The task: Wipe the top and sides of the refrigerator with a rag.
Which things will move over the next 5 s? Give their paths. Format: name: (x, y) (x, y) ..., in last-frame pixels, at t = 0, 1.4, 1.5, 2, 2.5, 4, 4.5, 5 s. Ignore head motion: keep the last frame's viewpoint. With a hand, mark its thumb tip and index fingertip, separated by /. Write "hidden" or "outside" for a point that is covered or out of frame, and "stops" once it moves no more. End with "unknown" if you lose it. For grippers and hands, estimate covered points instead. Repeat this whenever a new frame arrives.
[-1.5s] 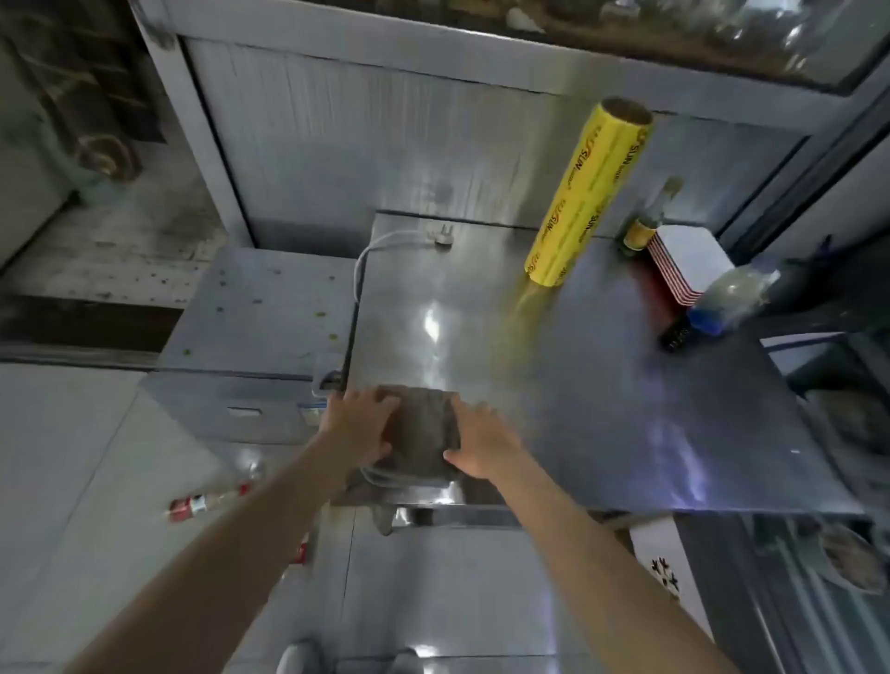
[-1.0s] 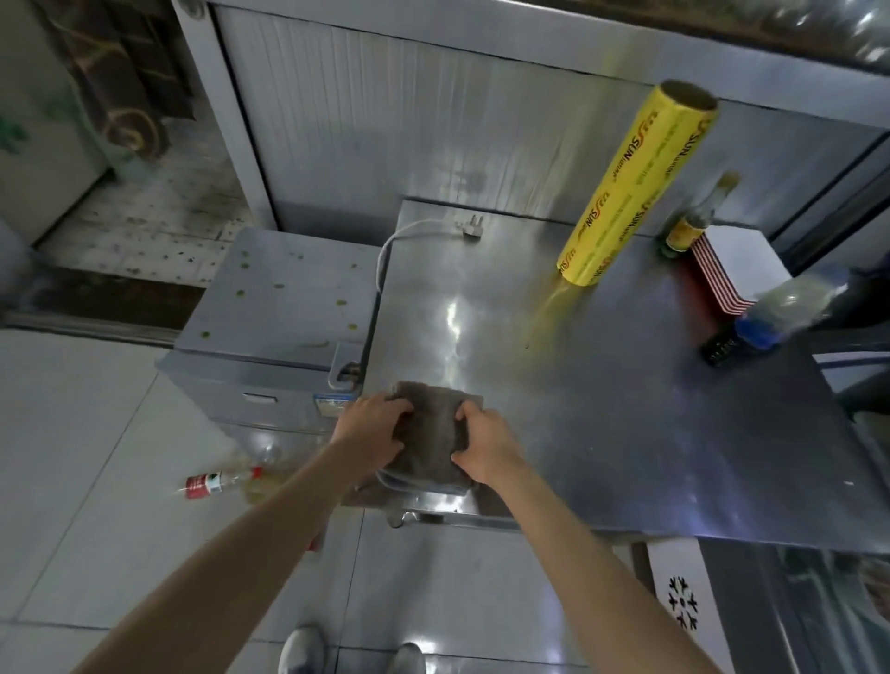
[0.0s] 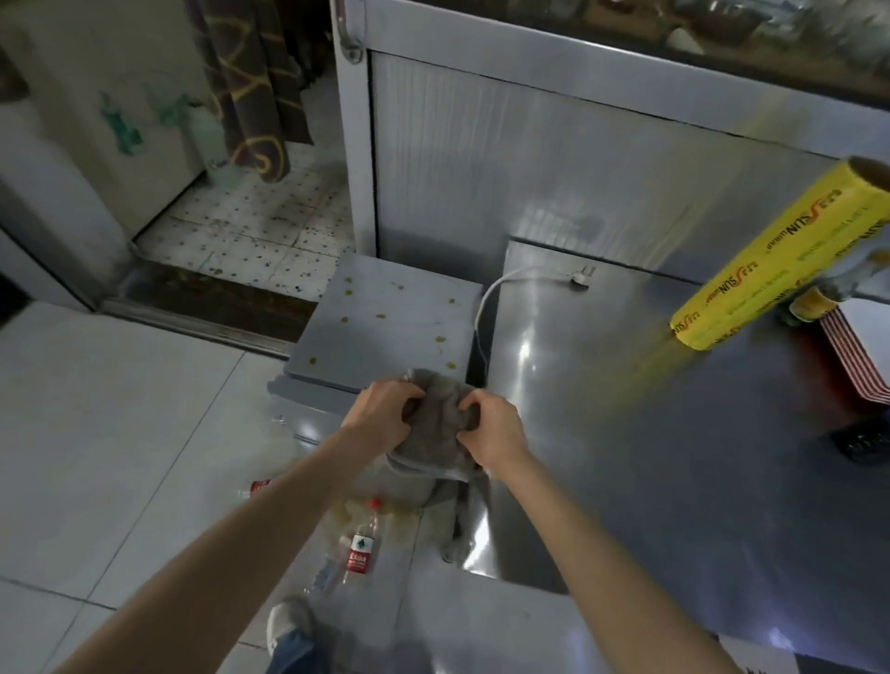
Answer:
gray-brown rag: (437, 425) (363, 357) (358, 355) (347, 350) (342, 340) (358, 303) (359, 300) (350, 305)
left hand: (408, 418)/(428, 389) (335, 352)/(351, 333) (328, 350)/(343, 330) (289, 367)/(295, 333) (287, 370)/(297, 342) (332, 338)/(312, 311) (334, 336)/(312, 307) (333, 335)/(304, 312)
right hand: (461, 430)/(458, 408) (382, 362)/(384, 347) (375, 362)/(381, 343) (328, 360)/(343, 332) (315, 346)/(328, 323) (359, 302)/(356, 294) (362, 298)/(356, 289) (356, 303)/(347, 297)

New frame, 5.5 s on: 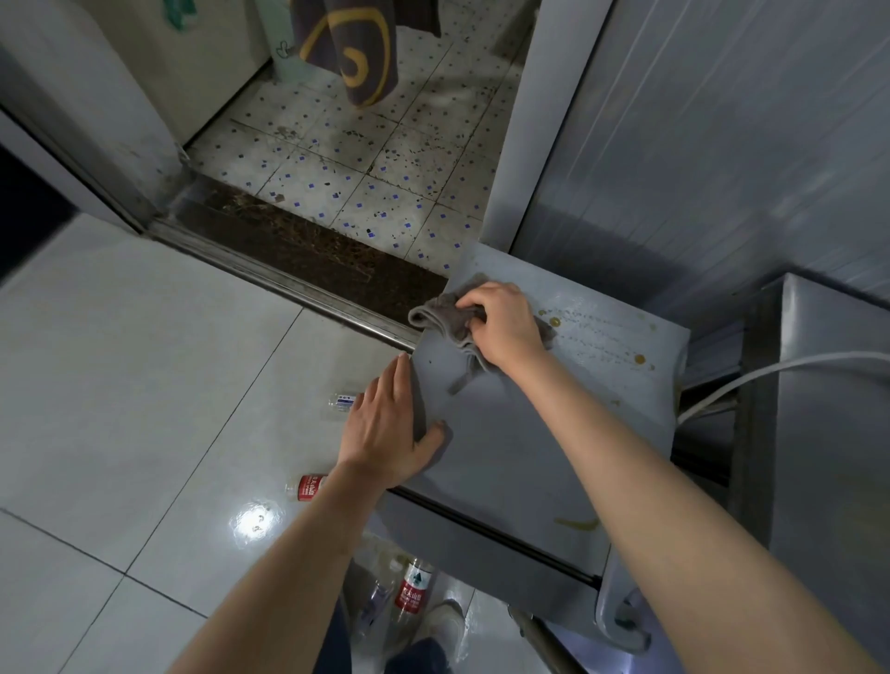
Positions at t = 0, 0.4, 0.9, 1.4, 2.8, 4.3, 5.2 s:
gray-brown rag: (460, 322) (512, 304) (517, 287) (498, 272) (550, 309) (565, 298) (586, 325)
left hand: (449, 420)/(405, 349) (473, 374)/(434, 308) (474, 360)/(440, 295) (476, 360)/(441, 295) (487, 349)/(463, 294) (496, 344)/(472, 298) (493, 343)/(472, 295)
right hand: (475, 311)/(458, 302) (527, 297)/(513, 285) (532, 282)/(517, 269) (505, 265)/(505, 250) (571, 302)/(557, 287) (589, 298)/(575, 278) (599, 325)/(601, 306)

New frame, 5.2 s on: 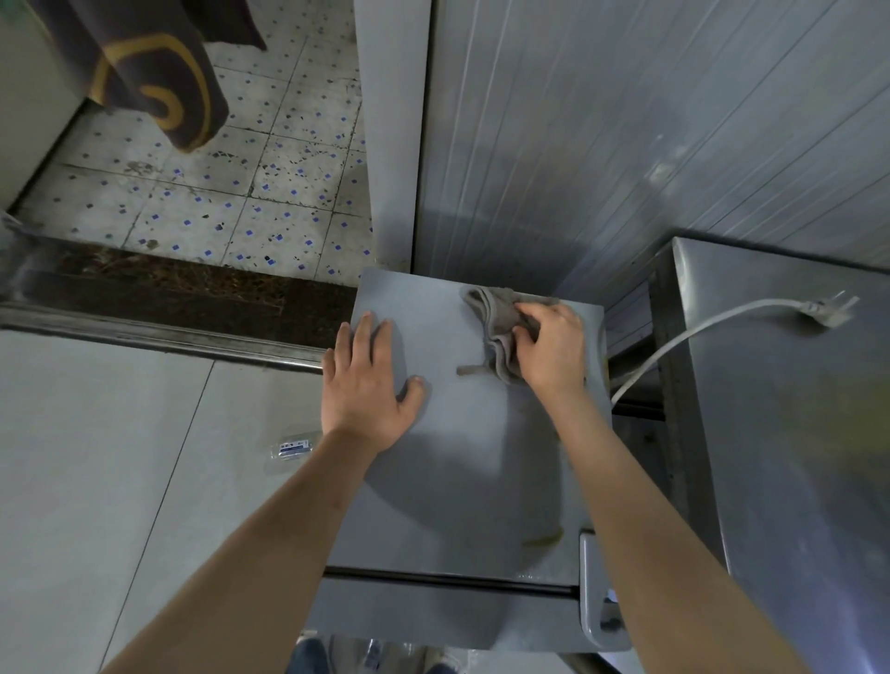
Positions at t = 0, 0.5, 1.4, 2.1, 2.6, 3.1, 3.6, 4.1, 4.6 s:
gray-brown rag: (506, 328) (508, 327) (544, 306) (556, 337) (564, 328) (552, 359) (528, 387) (524, 401) (530, 385)
left hand: (416, 377)/(382, 327) (417, 377)/(383, 328) (416, 376)/(382, 327) (411, 411)/(391, 364) stops
right hand: (519, 325)/(516, 304) (516, 334)/(517, 307) (558, 315)/(557, 290) (569, 347)/(570, 317) (577, 339)/(576, 312) (564, 371)/(566, 339) (531, 406)/(532, 374) (535, 420)/(533, 387) (544, 394)/(541, 374)

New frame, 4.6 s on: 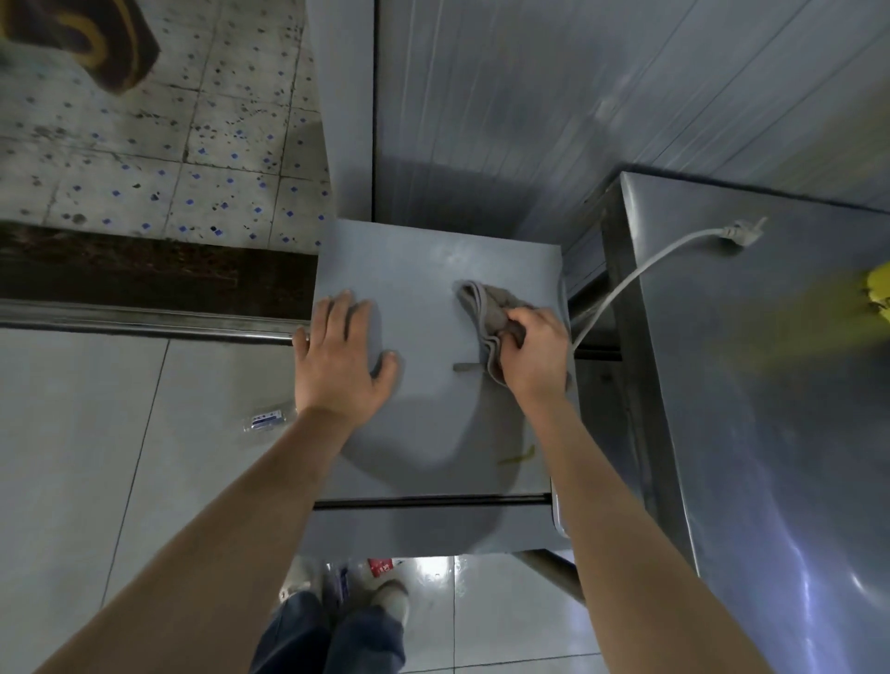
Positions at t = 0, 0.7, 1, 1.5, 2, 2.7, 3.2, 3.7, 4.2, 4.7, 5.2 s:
gray-brown rag: (496, 324) (495, 374) (490, 393) (481, 415) (482, 428) (522, 382) (473, 430) (454, 479) (525, 430) (504, 434) (437, 522)
left hand: (390, 352)/(364, 310) (396, 410)/(377, 362) (397, 410)/(377, 363) (397, 410)/(378, 363) (399, 409)/(378, 362) (398, 411)/(377, 364) (393, 454)/(369, 410) (370, 497)/(351, 450) (391, 475)/(377, 420) (400, 463)/(384, 411) (327, 542)/(311, 474)
right hand: (510, 331)/(506, 313) (506, 379)/(504, 361) (500, 397)/(501, 377) (491, 425)/(489, 407) (501, 439)/(498, 424) (538, 394)/(536, 371) (484, 438)/(482, 422) (476, 485)/(461, 471) (554, 428)/(541, 413) (533, 435)/(525, 414) (461, 534)/(459, 508)

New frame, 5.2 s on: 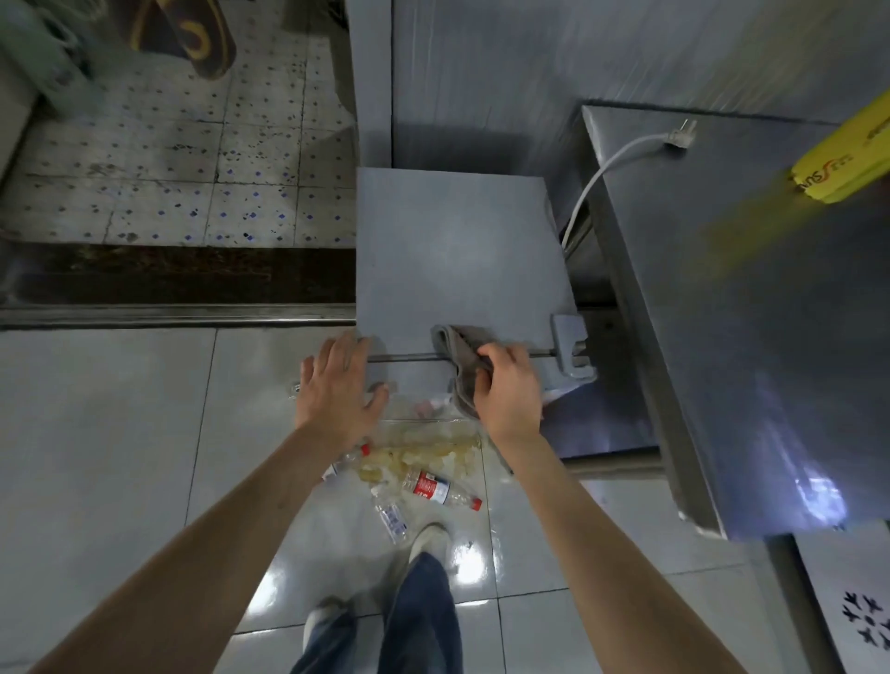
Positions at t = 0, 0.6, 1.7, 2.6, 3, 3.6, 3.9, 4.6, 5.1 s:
gray-brown rag: (466, 364) (439, 413) (417, 416) (402, 419) (404, 415) (423, 420) (425, 416) (435, 417) (459, 416)
left hand: (385, 382)/(369, 336) (337, 460)/(317, 413) (366, 406)/(354, 395) (364, 407)/(352, 405) (365, 407)/(355, 394) (368, 405)/(348, 381) stops
right hand: (485, 369)/(482, 353) (445, 434)/(448, 415) (430, 423)/(428, 410) (419, 424)/(410, 410) (422, 424)/(414, 408) (438, 427)/(432, 414) (439, 422)/(436, 405) (446, 424)/(442, 410) (468, 421)/(473, 407)

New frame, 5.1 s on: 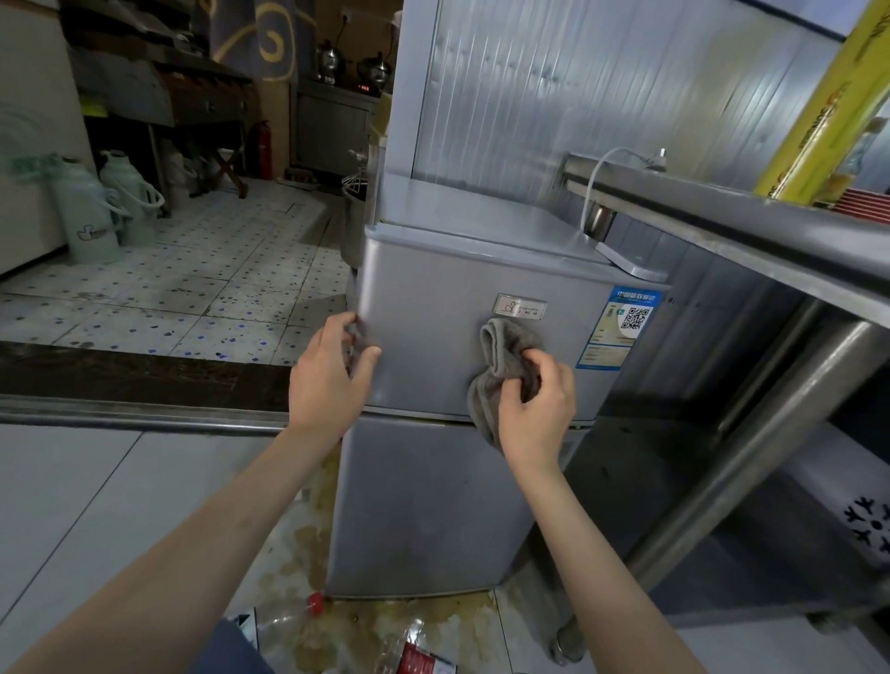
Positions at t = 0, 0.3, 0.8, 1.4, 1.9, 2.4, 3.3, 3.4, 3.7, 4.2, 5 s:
gray-brown rag: (502, 372) (513, 381) (546, 378) (561, 373) (578, 376) (569, 403) (525, 422) (533, 424) (524, 425) (469, 426) (436, 426)
left hand: (373, 345)/(356, 316) (372, 346)/(355, 317) (374, 346)/(356, 320) (374, 345)/(355, 319) (373, 346)/(355, 318) (374, 347)/(356, 319) (375, 345)/(356, 320) (375, 346)/(357, 321) (376, 346)/(357, 323) (375, 345)/(357, 325) (356, 368)/(349, 356)
right hand: (516, 377)/(522, 352) (527, 382)/(536, 356) (562, 371)/(572, 350) (576, 362)/(587, 346) (595, 366)/(608, 353) (582, 395)/(595, 387) (540, 412)/(551, 404) (545, 414)/(556, 407) (535, 415)/(546, 410) (485, 422)/(492, 414) (451, 424)/(458, 419)

